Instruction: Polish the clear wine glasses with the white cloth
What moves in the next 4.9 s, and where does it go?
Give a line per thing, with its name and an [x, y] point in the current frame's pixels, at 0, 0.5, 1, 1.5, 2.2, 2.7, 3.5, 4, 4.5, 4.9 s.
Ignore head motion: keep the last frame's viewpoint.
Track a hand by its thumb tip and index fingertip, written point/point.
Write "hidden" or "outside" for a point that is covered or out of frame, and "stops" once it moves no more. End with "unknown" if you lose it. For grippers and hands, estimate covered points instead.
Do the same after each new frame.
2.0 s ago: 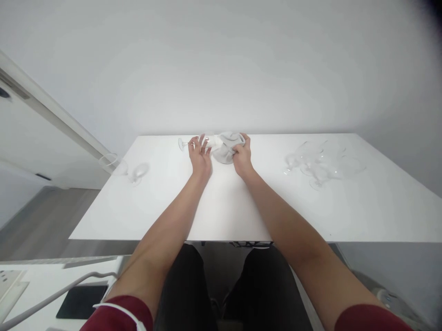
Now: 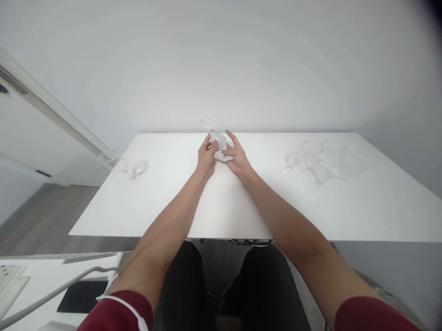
white cloth: [221, 147] [221, 147] [222, 145] [222, 146] [220, 148] [236, 145] [233, 135] [231, 138] [241, 142] [237, 143]
clear wine glass: [216, 139] [215, 139] [216, 135] [217, 136] [212, 139] [229, 147] [227, 138] [223, 137] [234, 146] [232, 145]
left hand: [219, 138]/[215, 132] [217, 137]/[214, 138] [214, 136]/[213, 133] [217, 138]/[214, 135] [219, 138]/[215, 137] [223, 137]/[229, 148] [227, 142]/[222, 140] [226, 142]/[219, 145] [236, 152]/[232, 155] [236, 153]/[230, 151]
right hand: [221, 150]/[225, 130] [219, 151]/[221, 133] [220, 151]/[223, 133] [221, 151]/[224, 132] [218, 149]/[221, 135] [242, 133]/[243, 135] [239, 134]/[238, 135] [241, 131]/[235, 130] [246, 127]/[234, 132] [239, 131]/[234, 135]

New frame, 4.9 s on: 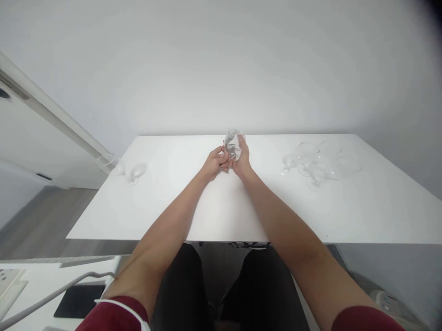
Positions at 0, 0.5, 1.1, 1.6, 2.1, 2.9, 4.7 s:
white cloth: [234, 146] [237, 144] [234, 145] [225, 143] [223, 154] [216, 160] [221, 158]
clear wine glass: [229, 148] [232, 148] [230, 146] [223, 142] [215, 145] [205, 147] [203, 147]
left hand: [233, 156]/[227, 154] [233, 157]/[229, 157] [230, 152]/[228, 159] [225, 151]/[220, 156] [206, 136]/[215, 136] unknown
right hand: [236, 135]/[231, 138] [238, 135]/[229, 139] [236, 133]/[224, 142] [219, 142]/[218, 146] [220, 145]/[219, 153] [210, 157]/[213, 167] [219, 146]/[218, 153]

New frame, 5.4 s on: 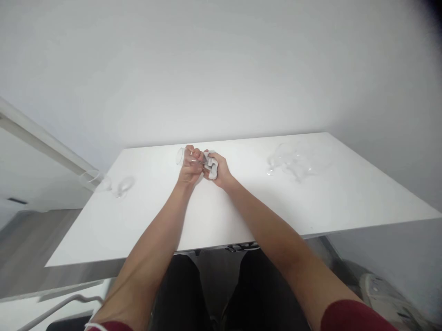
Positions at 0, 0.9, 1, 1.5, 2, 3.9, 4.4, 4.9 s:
white cloth: [211, 165] [203, 169] [203, 169] [204, 172] [255, 200] [97, 194] [209, 178] [211, 237]
clear wine glass: [191, 157] [195, 156] [196, 155] [198, 154] [261, 174] hidden hidden hidden
clear wine glass: [97, 182] [97, 182] [97, 182] [97, 182] [97, 182] [98, 186] [208, 160] [197, 215]
left hand: [203, 167]/[192, 153] [206, 153]/[194, 146] [208, 154]/[196, 146] [212, 157]/[195, 146] [197, 146]/[201, 143] [192, 151]/[190, 165] [205, 159]/[208, 159] [176, 209]/[184, 201]
right hand: [206, 151]/[204, 158] [203, 171]/[197, 165] [202, 171]/[197, 165] [203, 175]/[200, 170] [253, 203]/[252, 190] [94, 199]/[94, 183] [200, 172]/[209, 173] [200, 228]/[205, 220]

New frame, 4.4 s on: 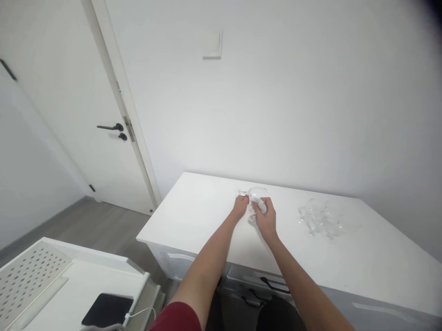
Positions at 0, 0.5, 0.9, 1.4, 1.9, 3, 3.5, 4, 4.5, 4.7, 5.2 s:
white cloth: [258, 208] [257, 251] [260, 272] [242, 269] [255, 267] hidden outside [329, 321] [329, 288] [322, 270] [299, 295]
clear wine glass: [256, 195] [249, 231] [239, 254] [232, 249] [235, 240] [281, 273] [289, 285] [302, 288] [297, 303] [257, 264] [243, 258]
left hand: [251, 193]/[251, 194] [236, 221]/[238, 219] [224, 229]/[224, 226] [218, 225]/[223, 236] [215, 213]/[223, 223] [269, 224]/[269, 231] [279, 234]/[265, 258] [305, 303]/[291, 278] outside [288, 282]/[273, 281] [276, 269]/[260, 276]
right hand: [252, 201]/[257, 204] [253, 240]/[252, 238] [267, 261]/[269, 255] [252, 274]/[247, 253] [258, 272]/[257, 250] unknown

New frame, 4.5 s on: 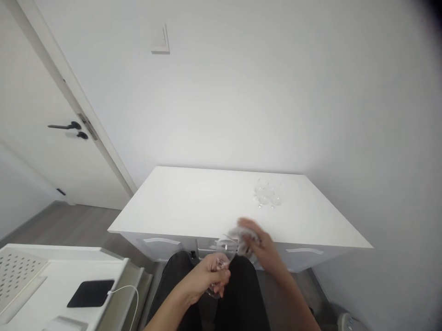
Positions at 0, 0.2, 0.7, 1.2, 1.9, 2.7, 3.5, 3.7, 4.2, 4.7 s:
white cloth: [245, 239] [240, 228] [221, 246] [224, 242] [226, 247] [218, 250] [220, 268] [222, 315] [215, 296] [222, 298]
clear wine glass: [224, 252] [201, 233] [186, 230] [166, 225] [215, 239] [224, 247] [227, 242] [211, 266] [207, 261] [214, 264]
left hand: [231, 271]/[228, 271] [218, 240]/[214, 242] [208, 233]/[200, 240] [188, 225]/[181, 231] [224, 246]/[223, 257] [228, 265]/[224, 264] [200, 239]/[202, 230] [222, 257]/[221, 246] [214, 248]/[208, 244] [219, 259]/[217, 259]
right hand: [245, 238]/[241, 227] [250, 225]/[242, 219] [224, 247]/[226, 232] [246, 240]/[253, 245] [238, 233]/[229, 238] [215, 245]/[221, 236] [216, 247]/[221, 241] [200, 295]/[204, 287] [213, 278]/[211, 276] unknown

